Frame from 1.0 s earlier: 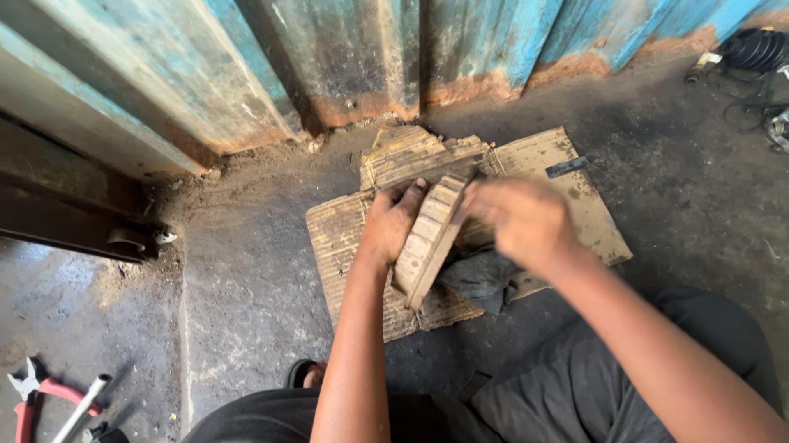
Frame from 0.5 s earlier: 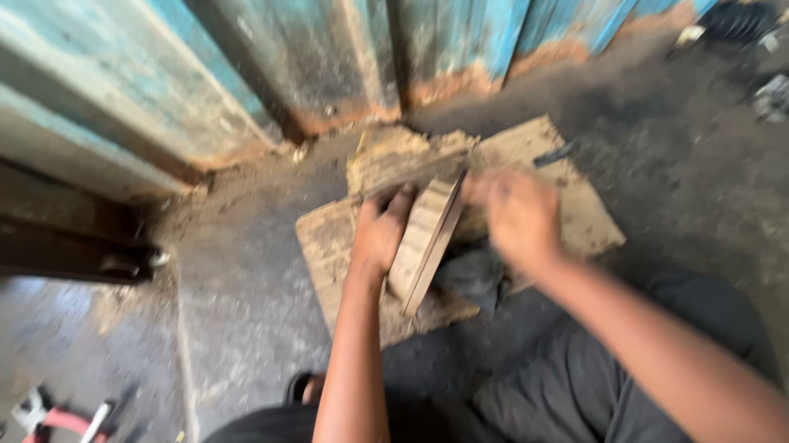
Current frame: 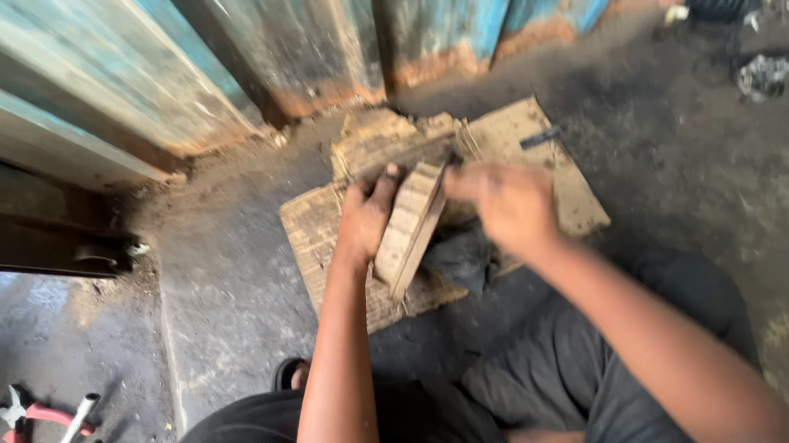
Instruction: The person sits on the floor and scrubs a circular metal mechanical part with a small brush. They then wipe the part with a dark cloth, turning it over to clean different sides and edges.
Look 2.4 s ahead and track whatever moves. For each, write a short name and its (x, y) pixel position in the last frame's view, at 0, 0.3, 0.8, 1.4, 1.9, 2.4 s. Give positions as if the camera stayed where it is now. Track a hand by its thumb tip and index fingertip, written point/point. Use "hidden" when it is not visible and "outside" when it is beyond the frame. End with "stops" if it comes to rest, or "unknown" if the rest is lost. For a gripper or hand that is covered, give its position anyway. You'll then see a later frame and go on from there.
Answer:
round ribbed metal brake drum: (411, 228) (414, 232) (428, 229) (418, 227) stops
left hand: (394, 168)/(407, 175) (396, 173)/(404, 173) (405, 179)/(412, 180) (399, 177)/(407, 175) (396, 177)/(405, 175) (390, 173)/(400, 173)
right hand: (468, 175)/(454, 182) (471, 181)/(454, 185) (489, 170)/(468, 168) (435, 211)/(437, 217) (448, 196)/(441, 211) (451, 172)/(448, 182)

